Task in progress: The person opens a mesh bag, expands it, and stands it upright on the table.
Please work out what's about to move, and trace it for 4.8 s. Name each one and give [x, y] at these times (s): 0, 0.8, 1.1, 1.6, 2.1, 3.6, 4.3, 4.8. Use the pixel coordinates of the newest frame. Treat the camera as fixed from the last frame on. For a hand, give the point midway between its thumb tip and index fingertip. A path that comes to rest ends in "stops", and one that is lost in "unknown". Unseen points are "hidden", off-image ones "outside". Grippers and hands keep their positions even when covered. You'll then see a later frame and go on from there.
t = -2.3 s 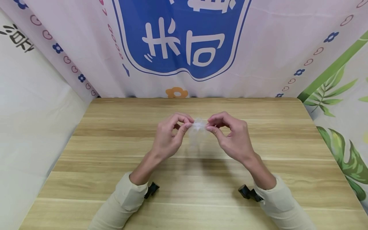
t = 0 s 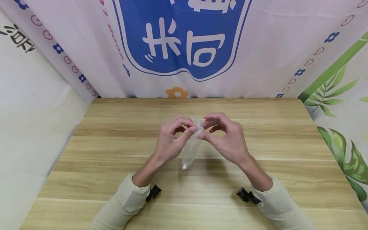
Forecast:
white mesh drawstring bag: [192, 144] [196, 145] [205, 143] [201, 146] [195, 145] [198, 132] [197, 139] [197, 134]
right hand: [198, 127] [203, 125] [203, 124] [205, 123] [202, 125] [203, 123] [201, 128] [205, 127]

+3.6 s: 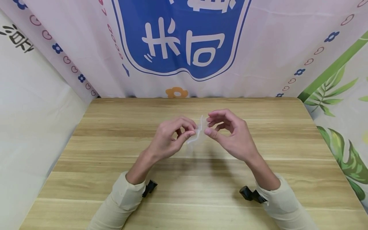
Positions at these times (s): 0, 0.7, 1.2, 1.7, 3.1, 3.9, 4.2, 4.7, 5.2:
white mesh drawstring bag: [197, 132] [196, 139] [197, 134] [198, 130] [199, 128] [200, 130] [205, 125] [203, 128] [201, 127]
left hand: [189, 132] [188, 129] [187, 128] [189, 127] [188, 128] [191, 129] [196, 130] [192, 131] [187, 128]

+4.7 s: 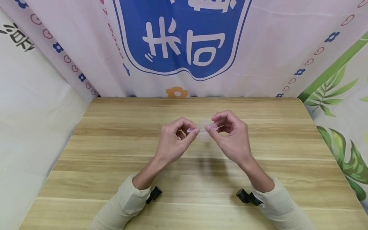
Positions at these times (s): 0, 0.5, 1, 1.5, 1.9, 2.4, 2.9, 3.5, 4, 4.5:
white mesh drawstring bag: [204, 128] [201, 127] [203, 118] [201, 121] [198, 120] [200, 114] [206, 112] [203, 113] [207, 113] [199, 111]
left hand: [192, 131] [187, 128] [190, 129] [186, 124] [186, 124] [188, 126] [191, 126] [182, 122] stops

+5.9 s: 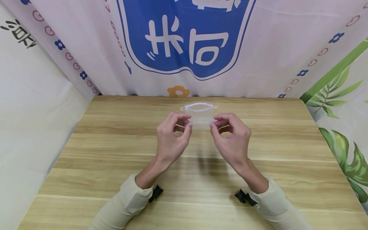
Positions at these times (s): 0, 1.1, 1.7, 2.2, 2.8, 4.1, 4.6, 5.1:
white mesh drawstring bag: [200, 116] [201, 119] [202, 122] [202, 123] [203, 118] [202, 124] [200, 130] [200, 126]
left hand: [185, 121] [188, 122] [190, 123] [190, 124] [191, 124] [194, 127] [189, 126] [192, 126]
right hand: [208, 121] [206, 122] [206, 123] [205, 120] [206, 122] [203, 123] stops

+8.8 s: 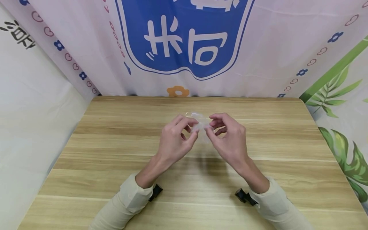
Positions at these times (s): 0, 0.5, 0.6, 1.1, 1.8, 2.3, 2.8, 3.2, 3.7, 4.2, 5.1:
right hand: [203, 123] [199, 128] [200, 127] [196, 130] [199, 125] [206, 121] [204, 122] [205, 122] [198, 126] [203, 125] [207, 123]

